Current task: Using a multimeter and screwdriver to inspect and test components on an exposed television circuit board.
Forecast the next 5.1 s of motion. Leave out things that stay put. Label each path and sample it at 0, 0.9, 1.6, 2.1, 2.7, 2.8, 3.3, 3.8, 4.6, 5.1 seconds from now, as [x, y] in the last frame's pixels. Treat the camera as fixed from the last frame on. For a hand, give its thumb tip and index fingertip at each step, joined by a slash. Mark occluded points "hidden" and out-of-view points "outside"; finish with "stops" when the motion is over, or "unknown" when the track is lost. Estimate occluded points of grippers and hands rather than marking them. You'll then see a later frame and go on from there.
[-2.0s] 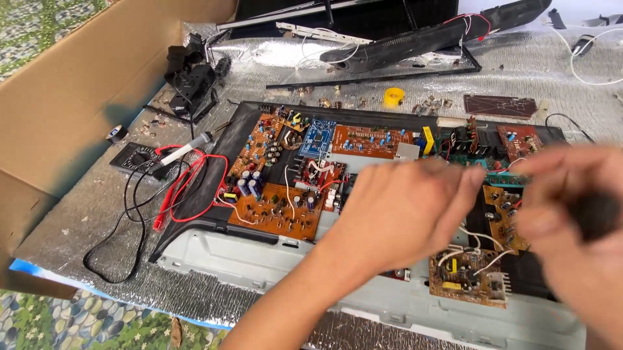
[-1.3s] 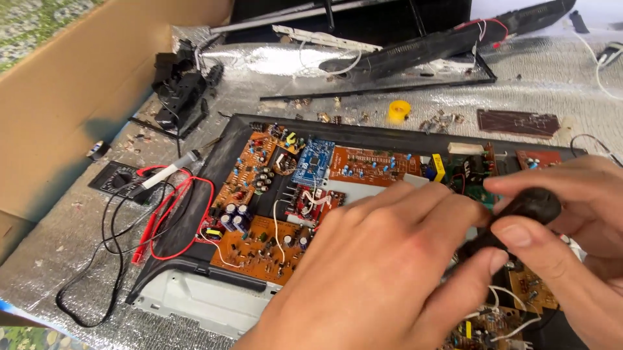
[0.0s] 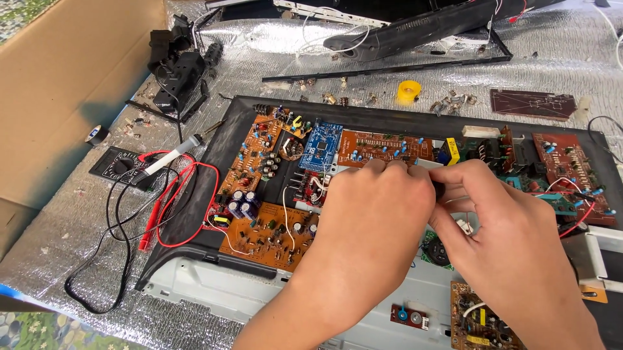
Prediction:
left hand: [386, 212]/[407, 210] [377, 218]/[400, 204] [388, 205]/[405, 211] [380, 218]/[400, 219] [395, 199]/[412, 206] [387, 202]/[405, 209] [376, 210]/[399, 218] [378, 206]/[395, 219] [399, 203]/[413, 208] [389, 198]/[400, 210]
right hand: [433, 209]/[436, 182] [424, 209]/[427, 185] [435, 207]/[437, 187] [428, 212]/[429, 188] [438, 205]/[443, 187] [432, 206]/[437, 186] [426, 207]/[427, 190] [423, 212]/[423, 188] [438, 201]/[441, 190] [426, 209]/[429, 188]

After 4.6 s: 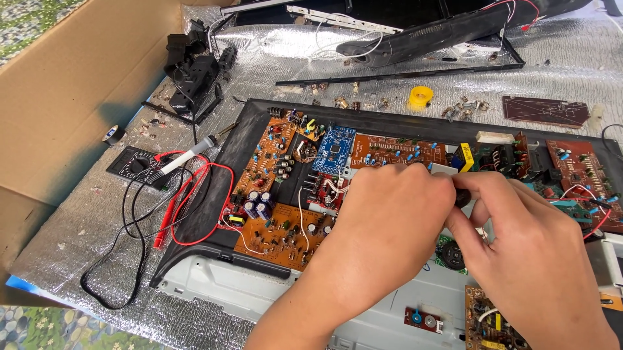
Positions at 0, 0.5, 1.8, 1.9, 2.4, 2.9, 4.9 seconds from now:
left hand: [418, 206]/[432, 212] [407, 201]/[418, 214] [408, 208]/[430, 205] [411, 204]/[422, 210] [410, 201]/[421, 207] [416, 213]/[429, 221] [452, 202]/[435, 191]
right hand: [457, 206]/[460, 194] [445, 213]/[448, 193] [456, 203]/[460, 182] [451, 209]/[452, 187] [447, 208]/[450, 182] [453, 210]/[455, 184] unknown

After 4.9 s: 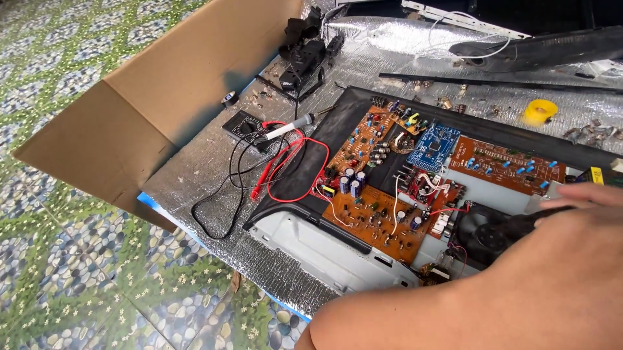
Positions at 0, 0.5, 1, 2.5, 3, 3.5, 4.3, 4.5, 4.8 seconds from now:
black-handled screwdriver: hidden hidden [545, 216] hidden hidden hidden [515, 243] [515, 253] [515, 266]
red multimeter probe: [261, 181] [261, 181] [261, 181] [261, 181] [259, 174] [257, 167] [514, 221] [491, 218] [461, 224]
black multimeter probe: [279, 169] hidden hidden hidden hidden [274, 142] [522, 193] [505, 200] [346, 208]
left hand: [577, 224]/[559, 207] outside/[599, 228] [617, 295]/[585, 271] [256, 172]/[255, 175] [278, 170]/[272, 162] [270, 147]/[266, 147] [517, 208]/[518, 200] [502, 222]/[501, 216] [324, 218]/[356, 200]

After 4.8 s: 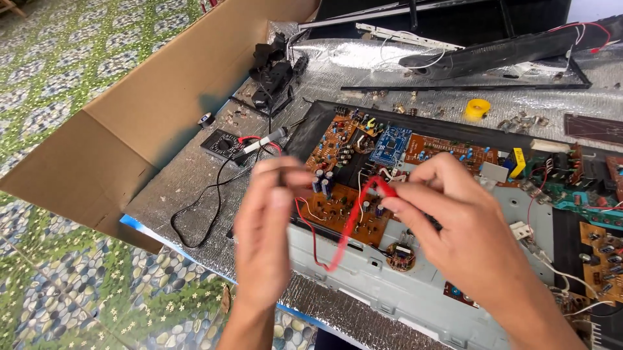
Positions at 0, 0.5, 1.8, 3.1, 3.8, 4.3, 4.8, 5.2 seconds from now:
black-handled screwdriver: [434, 221] [438, 237] hidden hidden [424, 229] [421, 215] hidden hidden
red multimeter probe: [387, 192] [408, 222] [355, 253] outside [329, 227] [336, 215] [337, 209] [336, 214]
black multimeter probe: [284, 179] [193, 223] [330, 263] [449, 221] [393, 215] [381, 207] [380, 210] [375, 215]
left hand: [276, 195]/[304, 182] [185, 232]/[183, 193] [267, 296]/[258, 289] outside [338, 227]/[332, 216] [335, 213]/[333, 207] [330, 206]/[334, 205] [328, 209]/[329, 207]
right hand: [388, 205]/[389, 190] [395, 232]/[391, 232] [345, 253]/[330, 256] [442, 220]/[433, 192] [387, 219]/[372, 211] [387, 208]/[385, 203] [389, 209]/[386, 207] [384, 211]/[382, 213]

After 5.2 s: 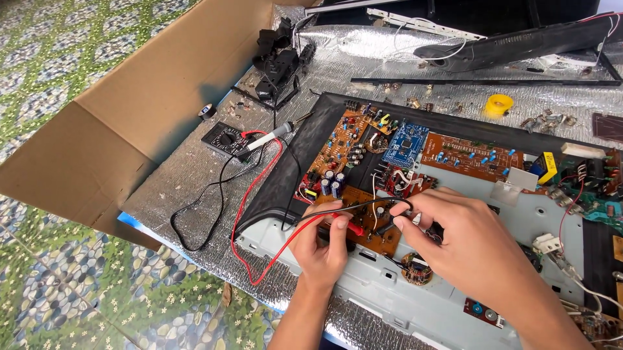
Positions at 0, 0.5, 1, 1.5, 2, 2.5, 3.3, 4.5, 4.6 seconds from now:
left hand: [340, 217]/[341, 214] [352, 218]/[354, 215] [350, 216]/[352, 214] stops

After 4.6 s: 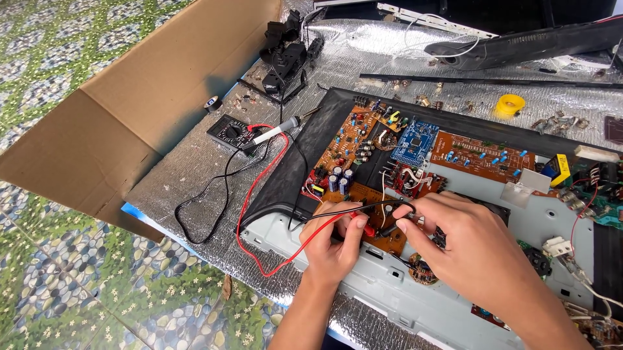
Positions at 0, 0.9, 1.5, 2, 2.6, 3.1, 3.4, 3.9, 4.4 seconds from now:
red multimeter probe: [365, 227] [365, 228] [365, 228] [366, 228] [384, 219] [373, 224] [366, 228] stops
black multimeter probe: [391, 227] [392, 228] [391, 228] [393, 227] [417, 212] [407, 220] [394, 225] stops
left hand: [362, 217]/[359, 208] [362, 217]/[359, 207] [362, 217]/[359, 206] [360, 217]/[357, 210] [380, 221]/[379, 213] [368, 220]/[365, 211] [361, 219]/[359, 210] stops
right hand: [405, 223]/[403, 225] [404, 224]/[403, 225] [404, 222]/[401, 223] [406, 222]/[405, 223] [424, 208]/[446, 222] [423, 214]/[421, 213] [408, 218]/[406, 220] [402, 221]/[403, 222] [404, 221]/[403, 222]

